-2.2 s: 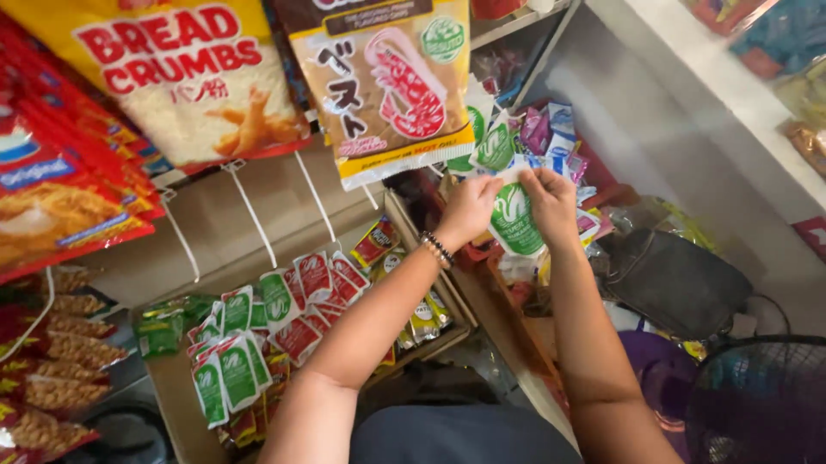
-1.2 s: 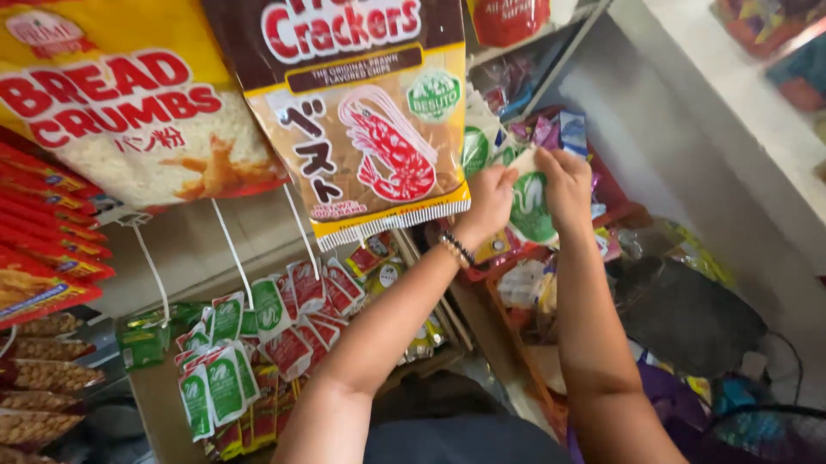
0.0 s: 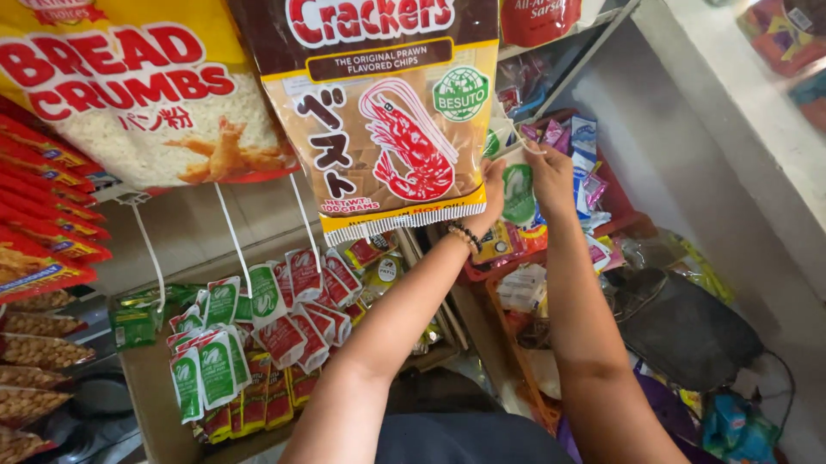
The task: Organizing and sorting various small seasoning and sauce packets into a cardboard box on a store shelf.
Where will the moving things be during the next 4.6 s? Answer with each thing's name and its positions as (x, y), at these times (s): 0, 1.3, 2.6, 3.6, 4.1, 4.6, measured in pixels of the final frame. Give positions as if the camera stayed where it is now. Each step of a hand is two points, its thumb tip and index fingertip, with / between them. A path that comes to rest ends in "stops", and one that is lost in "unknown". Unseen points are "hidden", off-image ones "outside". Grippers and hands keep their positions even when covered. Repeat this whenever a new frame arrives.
green and white vinegar pouch: (518, 189) (505, 182) (512, 201) (529, 164) stops
left hand: (505, 162)/(502, 173) (490, 211)/(483, 216) (492, 229)/(484, 235) (402, 364)/(399, 365) (366, 388)/(364, 390) (347, 386)/(350, 382)
right hand: (530, 145)/(520, 157) (501, 190)/(531, 158) (551, 165)/(554, 164) (490, 257)/(496, 250) (405, 333)/(406, 316) (330, 366)/(327, 351)

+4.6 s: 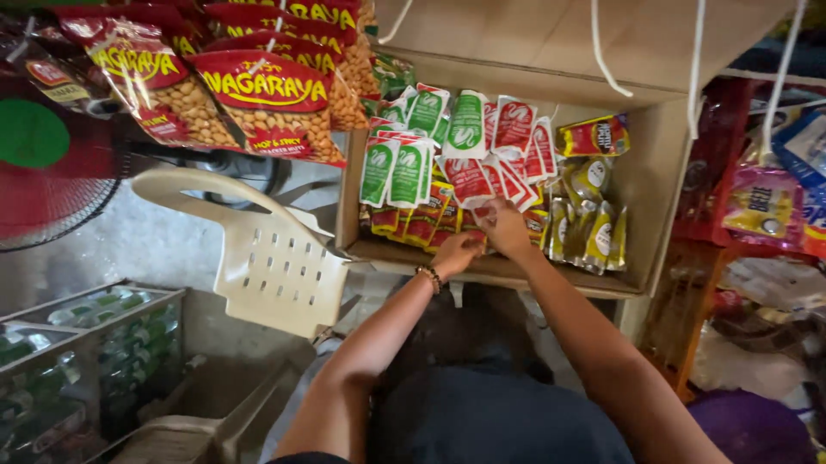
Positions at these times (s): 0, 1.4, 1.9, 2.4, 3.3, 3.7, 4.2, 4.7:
green and white vinegar pouch: (466, 124) (450, 161) (452, 190) (542, 219) (800, 300) outside outside outside
left hand: (483, 245)/(483, 243) (454, 215)/(446, 211) (457, 216)/(451, 211) (570, 259)/(561, 259) outside outside outside outside
right hand: (481, 217)/(486, 203) (473, 193)/(464, 186) (483, 224)/(478, 199) (502, 258)/(503, 237) (768, 332)/(736, 290) outside outside outside

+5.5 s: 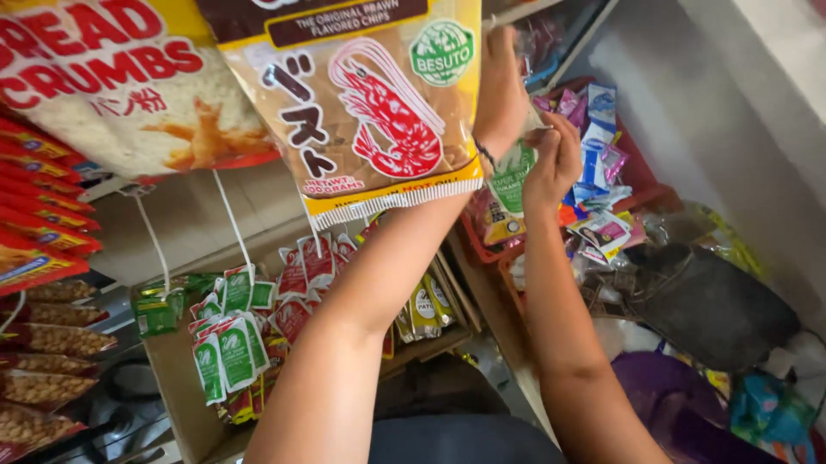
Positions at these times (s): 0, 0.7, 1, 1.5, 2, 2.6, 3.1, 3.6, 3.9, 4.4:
green and white vinegar pouch: (514, 174) (524, 155) (538, 145) (540, 127) (524, 147) (512, 166) (534, 196) stops
left hand: (500, 77)/(491, 53) (469, 24)/outside (429, 98)/(423, 73) (507, 77)/(502, 57) (525, 104)/(516, 92) (500, 130)/(499, 125) (516, 186)/(521, 173) (389, 371)/(389, 372) (373, 402)/(371, 403) (337, 417)/(337, 413)
right hand: (552, 129)/(545, 116) (564, 92)/(542, 110) (570, 69)/(549, 97) (563, 55)/(545, 88) (555, 116)/(545, 112) (560, 169)/(565, 159) (511, 238)/(511, 230) (431, 330)/(430, 329) (406, 363)/(406, 359) (348, 412)/(350, 402)

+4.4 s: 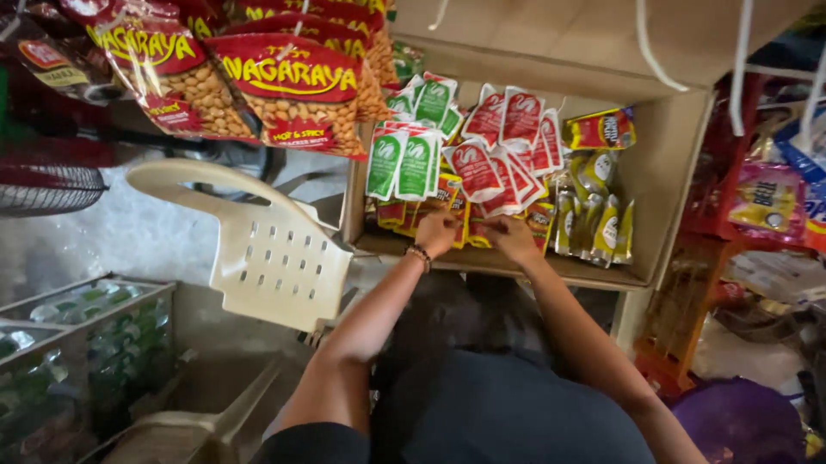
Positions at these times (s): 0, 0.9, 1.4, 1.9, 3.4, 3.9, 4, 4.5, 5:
green and white vinegar pouch: (414, 166) (414, 166) (452, 183) (481, 177) (663, 222) outside outside outside (811, 137)
white wire display hook: (742, 62) (742, 62) (742, 62) (742, 62) (742, 62) (742, 62) (742, 62) (742, 62) outside
left hand: (459, 225)/(457, 222) (390, 178)/(396, 184) (436, 199)/(433, 203) (443, 198)/(442, 205) (706, 181)/(708, 180) outside outside outside outside
right hand: (482, 227)/(484, 221) (472, 231)/(474, 227) (457, 203)/(444, 215) (470, 190)/(470, 183) (663, 239)/(644, 230) outside outside outside outside

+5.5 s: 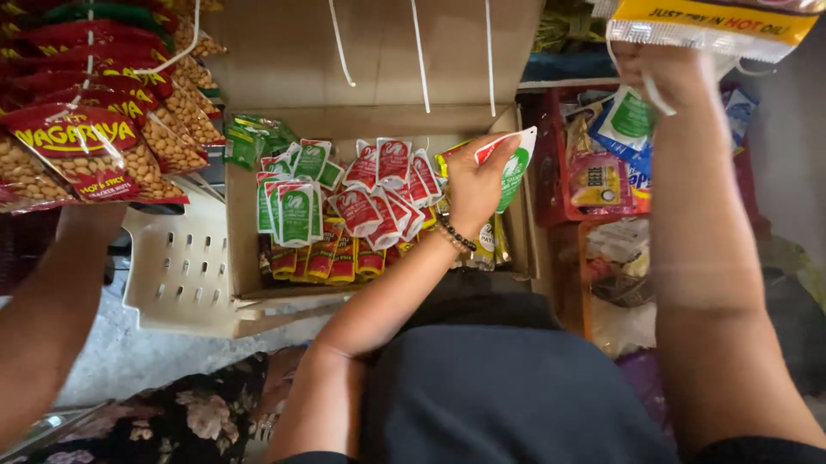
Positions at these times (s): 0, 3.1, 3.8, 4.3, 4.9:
green and white vinegar pouch: (512, 170) (569, 143) (591, 146) (586, 145) (585, 98)
white wire display hook: (645, 80) (525, 67) stops
left hand: (514, 140)/(518, 137) (577, 119)/(579, 115) (608, 106)/(613, 100) (592, 112)/(596, 114) (596, 90)/(578, 63)
right hand: (637, 14)/(626, 28) (585, 45)/(590, 44) (639, 106)/(634, 107) (618, 112)/(617, 118) (607, 86)/(605, 88)

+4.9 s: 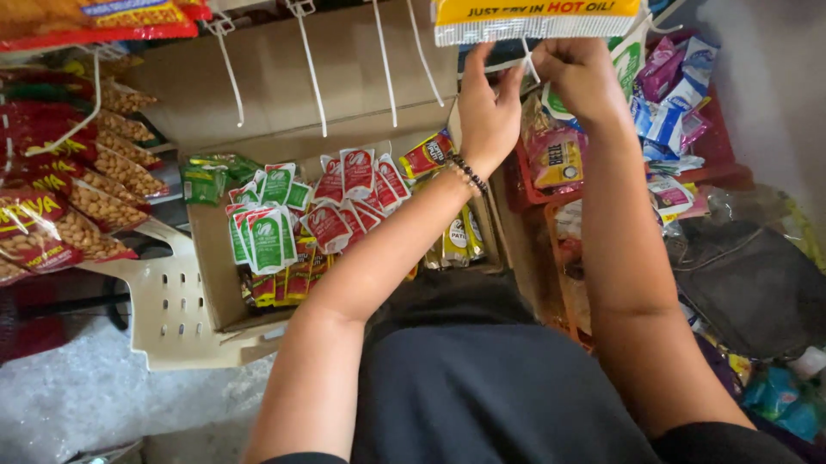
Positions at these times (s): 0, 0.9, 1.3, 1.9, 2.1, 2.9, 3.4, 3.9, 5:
green and white vinegar pouch: (267, 241) (267, 241) (267, 241) (267, 241) (267, 241) (267, 241) (267, 241) (298, 235) (349, 207)
left hand: (521, 65)/(500, 43) outside outside (529, 55)/(529, 50) (512, 170)/(521, 143) (408, 275)/(408, 274) (330, 259)/(322, 268) (355, 262)/(357, 269) (384, 221)/(386, 221)
right hand: (537, 60)/(535, 62) (496, 32)/(506, 21) (529, 41)/(540, 26) (539, 61)/(544, 50) (508, 115)/(511, 102) (408, 265)/(405, 258) (388, 289)/(391, 280) (384, 280)/(390, 279) (418, 264)/(416, 258)

